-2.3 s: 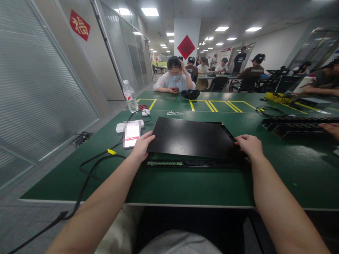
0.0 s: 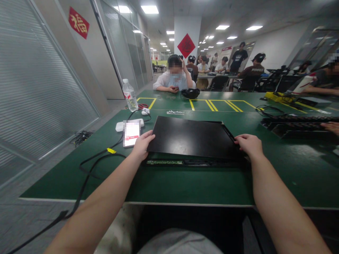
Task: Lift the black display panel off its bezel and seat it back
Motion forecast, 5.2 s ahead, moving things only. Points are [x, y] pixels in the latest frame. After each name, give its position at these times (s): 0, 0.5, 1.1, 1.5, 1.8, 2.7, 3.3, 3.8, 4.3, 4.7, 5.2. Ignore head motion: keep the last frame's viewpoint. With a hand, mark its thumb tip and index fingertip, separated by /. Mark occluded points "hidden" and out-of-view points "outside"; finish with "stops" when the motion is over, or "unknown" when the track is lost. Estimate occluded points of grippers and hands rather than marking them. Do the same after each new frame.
left hand: [156, 136]/[156, 130] [156, 136]/[156, 131] [156, 141]/[156, 138] [155, 143]/[156, 140] [154, 143]/[156, 141] [156, 144]/[155, 140] [157, 144]/[156, 137] [151, 145]/[153, 138] [148, 144]/[150, 142] stops

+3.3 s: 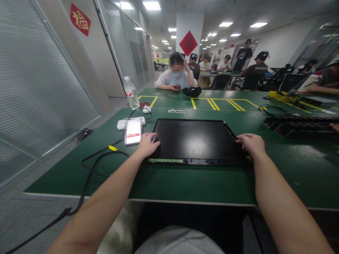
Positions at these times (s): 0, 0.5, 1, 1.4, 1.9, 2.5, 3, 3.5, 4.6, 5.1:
left hand: [158, 142]/[157, 135] [152, 143]/[154, 136] [149, 142]/[151, 140] [149, 142]/[152, 139] [149, 141]/[151, 137] [149, 141]/[152, 139] [149, 141]/[152, 139] [149, 141]/[149, 143] [154, 136]/[151, 132] [154, 135]/[152, 131]
right hand: [239, 138]/[236, 138] [239, 138]/[236, 138] [241, 137]/[238, 136] [238, 141]/[234, 140] [239, 146]/[233, 141] [238, 146]/[232, 141] [238, 146]/[232, 141] [237, 142]/[233, 140] stops

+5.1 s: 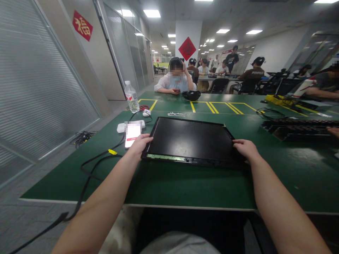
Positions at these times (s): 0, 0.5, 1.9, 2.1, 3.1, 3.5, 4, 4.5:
black display panel: [192, 138] [192, 137] [193, 137] [193, 137] [192, 139] [192, 137] [193, 132] [195, 130]
left hand: [153, 139]/[151, 135] [155, 137]/[154, 133] [159, 139]/[156, 134] [158, 139]/[156, 134] [157, 139]/[154, 137] [159, 139]/[156, 133] [158, 135]/[155, 127] [150, 132]/[149, 127]
right hand: [234, 145]/[231, 143] [234, 145]/[231, 143] [233, 145]/[231, 143] [233, 146]/[231, 143] [233, 145]/[231, 143] [233, 145]/[230, 142] [234, 141]/[233, 141] [242, 135]/[238, 131]

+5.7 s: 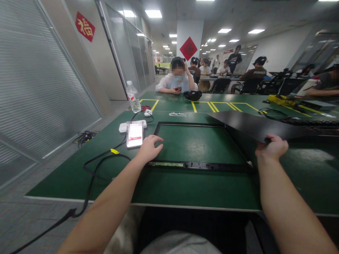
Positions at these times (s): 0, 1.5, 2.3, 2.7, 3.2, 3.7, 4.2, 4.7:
black display panel: hidden [255, 130] [237, 126] [227, 123] [207, 128] [189, 129] [185, 132] [190, 133]
left hand: [162, 144]/[164, 142] [163, 147]/[165, 145] [162, 144]/[164, 141] [155, 131]/[154, 130] [151, 131]/[154, 128] [142, 128]/[144, 125] [141, 129]/[142, 126] [151, 133]/[155, 125]

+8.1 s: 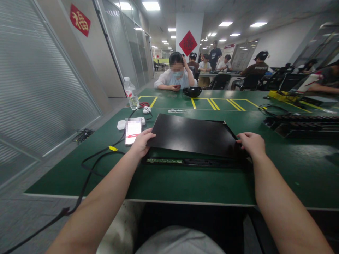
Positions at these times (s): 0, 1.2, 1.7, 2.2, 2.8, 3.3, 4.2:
left hand: [156, 136]/[157, 129] [156, 137]/[154, 131] [156, 137]/[154, 131] [156, 138]/[154, 131] [156, 134]/[154, 131] [157, 138]/[155, 135] [157, 142]/[155, 141]

